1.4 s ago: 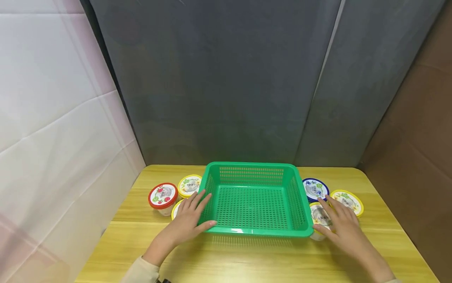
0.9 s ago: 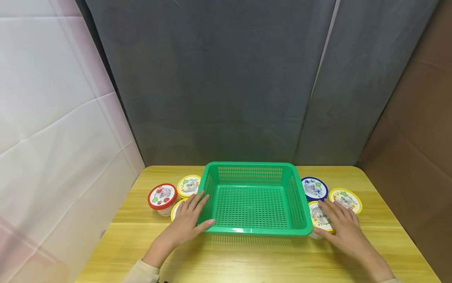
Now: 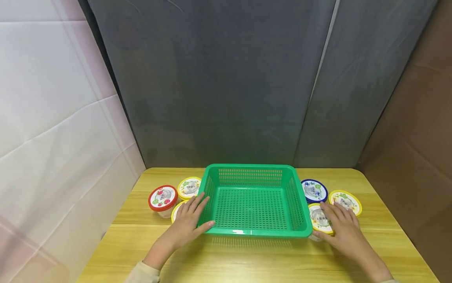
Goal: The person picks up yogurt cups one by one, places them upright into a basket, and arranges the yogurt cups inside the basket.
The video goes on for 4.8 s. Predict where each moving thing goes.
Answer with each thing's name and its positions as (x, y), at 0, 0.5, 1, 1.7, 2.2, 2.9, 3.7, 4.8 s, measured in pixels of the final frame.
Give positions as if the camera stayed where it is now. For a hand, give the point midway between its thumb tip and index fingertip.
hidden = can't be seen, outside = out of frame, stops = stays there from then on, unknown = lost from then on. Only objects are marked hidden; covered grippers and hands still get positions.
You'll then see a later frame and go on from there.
yellow-lidded yogurt cup: (321, 220) (321, 221) (324, 220) (326, 217) (327, 213) (331, 205) (331, 198) (306, 191)
right hand: (305, 217) (307, 217) (310, 216) (314, 213) (315, 209) (318, 199) (320, 192) (296, 186)

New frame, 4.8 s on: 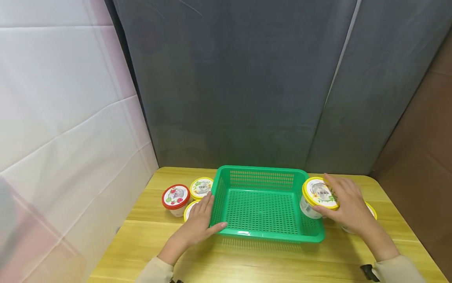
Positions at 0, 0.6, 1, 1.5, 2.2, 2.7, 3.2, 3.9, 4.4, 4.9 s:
yellow-lidded yogurt cup: (319, 197) (290, 199) (277, 202) (262, 203) (242, 207) (234, 211) stops
right hand: (308, 190) (278, 194) (264, 196) (250, 198) (231, 203) (224, 206) (221, 207) (220, 208) (220, 207) (227, 198)

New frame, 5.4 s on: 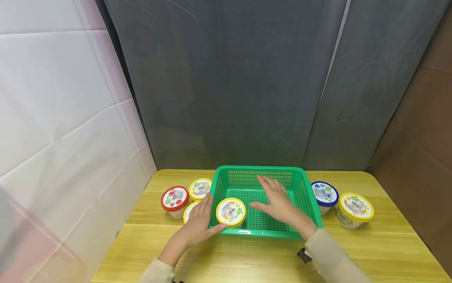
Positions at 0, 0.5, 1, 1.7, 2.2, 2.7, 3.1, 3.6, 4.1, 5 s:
right hand: (244, 189) (267, 183) (297, 182) (317, 188) (328, 190) (335, 193) (338, 196) (340, 200) (341, 203) (343, 202)

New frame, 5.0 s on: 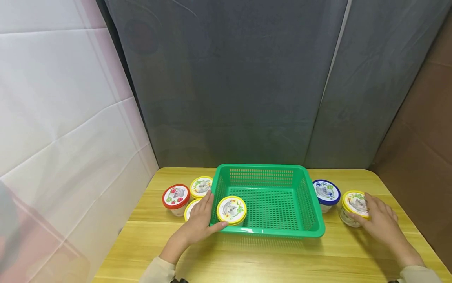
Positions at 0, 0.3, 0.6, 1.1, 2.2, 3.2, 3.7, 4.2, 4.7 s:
yellow-lidded yogurt cup: (357, 207) (358, 205) (358, 203) (358, 200) (354, 194) (342, 189) (329, 186) (315, 186) (302, 187)
right hand: (345, 200) (347, 199) (347, 197) (346, 194) (343, 187) (331, 182) (319, 181) (304, 182) (290, 184)

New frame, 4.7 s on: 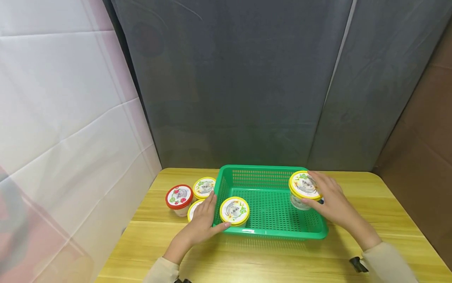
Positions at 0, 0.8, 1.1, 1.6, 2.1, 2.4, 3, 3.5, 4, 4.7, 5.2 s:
yellow-lidded yogurt cup: (305, 189) (284, 193) (280, 194) (277, 196) (272, 199) (270, 202) (267, 208) (265, 210) stops
right hand: (293, 185) (273, 190) (269, 191) (265, 193) (261, 196) (259, 199) (254, 205) stops

